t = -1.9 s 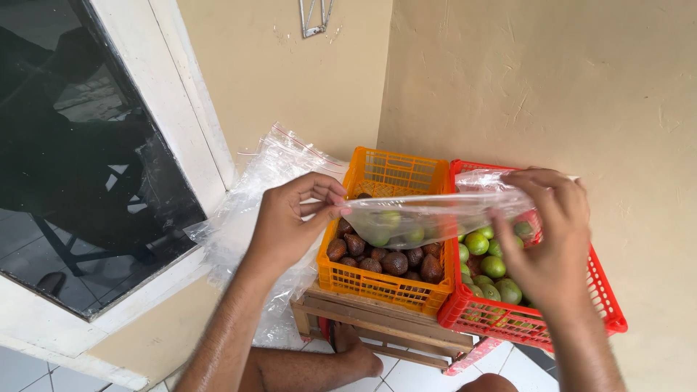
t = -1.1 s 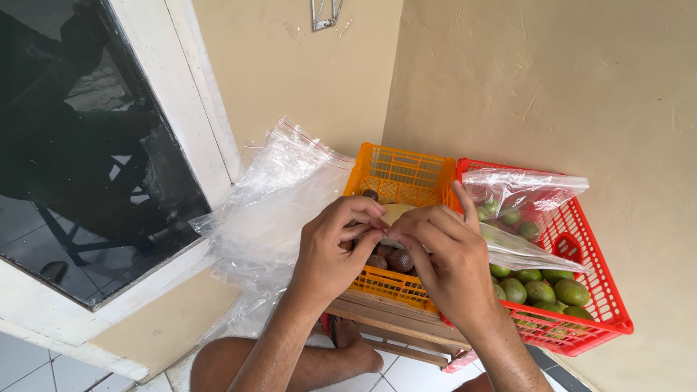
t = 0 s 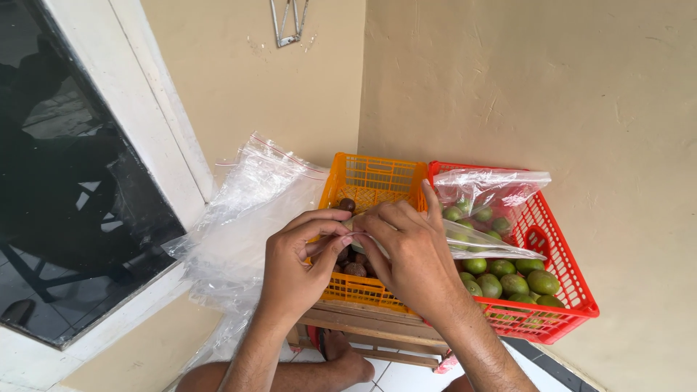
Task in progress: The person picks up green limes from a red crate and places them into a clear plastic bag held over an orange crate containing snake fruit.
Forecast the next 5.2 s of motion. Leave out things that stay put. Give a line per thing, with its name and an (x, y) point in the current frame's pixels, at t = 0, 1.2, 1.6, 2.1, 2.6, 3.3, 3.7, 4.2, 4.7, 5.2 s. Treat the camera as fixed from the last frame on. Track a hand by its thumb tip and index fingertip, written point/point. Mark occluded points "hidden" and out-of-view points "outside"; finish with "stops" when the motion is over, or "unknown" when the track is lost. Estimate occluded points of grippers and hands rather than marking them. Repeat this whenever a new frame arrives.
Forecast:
clear zip bag of limes: (457, 241) (480, 242) (396, 232) (395, 237) (397, 236) (407, 235) (403, 235) (403, 232) (405, 227) (402, 223)
left hand: (346, 238)/(351, 234) (369, 238)/(372, 238) (378, 242)/(379, 246) (375, 241)/(374, 248) (393, 252)/(391, 239) (374, 235)/(378, 242) (374, 233)/(376, 241) (367, 232)/(368, 238) (343, 228)/(337, 206) (308, 212)/(304, 212)
right hand: (362, 234)/(357, 227) (388, 238)/(387, 237) (394, 246)/(392, 242) (406, 249)/(407, 244) (416, 246)/(414, 245) (441, 234)/(438, 231) (473, 229)/(465, 231) (489, 226)/(484, 230) (518, 218)/(511, 219) (506, 213)/(497, 208)

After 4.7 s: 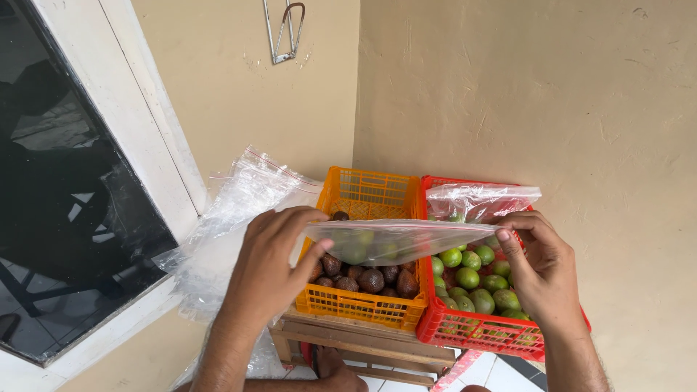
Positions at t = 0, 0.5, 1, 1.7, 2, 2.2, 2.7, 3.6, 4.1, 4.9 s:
clear zip bag of limes: (392, 240) (389, 236) (389, 241) (388, 243) (386, 244) (385, 247) (385, 245) (375, 246) (382, 246) (383, 240)
left hand: (330, 240)/(325, 219) (296, 224)/(292, 224) (308, 235)/(314, 233) (317, 248)/(319, 232) (310, 231)/(315, 234) (304, 231)/(307, 217) (322, 242)/(322, 244) (321, 235)/(325, 225) (355, 249)/(357, 253) (356, 240)/(356, 252)
right hand: (504, 231)/(497, 232) (492, 227)/(484, 221) (487, 235)/(481, 232) (466, 250)/(471, 228) (469, 238)/(461, 234) (475, 240)/(468, 228) (456, 244)/(455, 239) (387, 254)/(386, 261) (451, 225)/(443, 225) (482, 251)/(479, 236)

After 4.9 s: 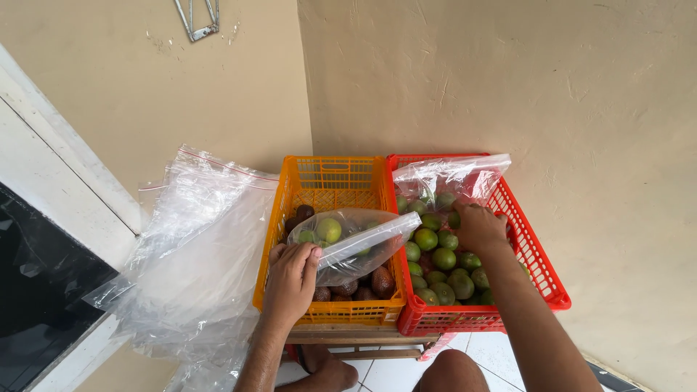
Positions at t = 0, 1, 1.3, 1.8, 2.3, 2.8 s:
green lime: hidden hidden hidden hidden (458, 222) (483, 280)
right hand: (456, 230)/(451, 213) (444, 241)/(455, 226) (455, 264)/(470, 253) (431, 225)/(431, 214) (452, 231)/(456, 210) (455, 246)/(449, 231)

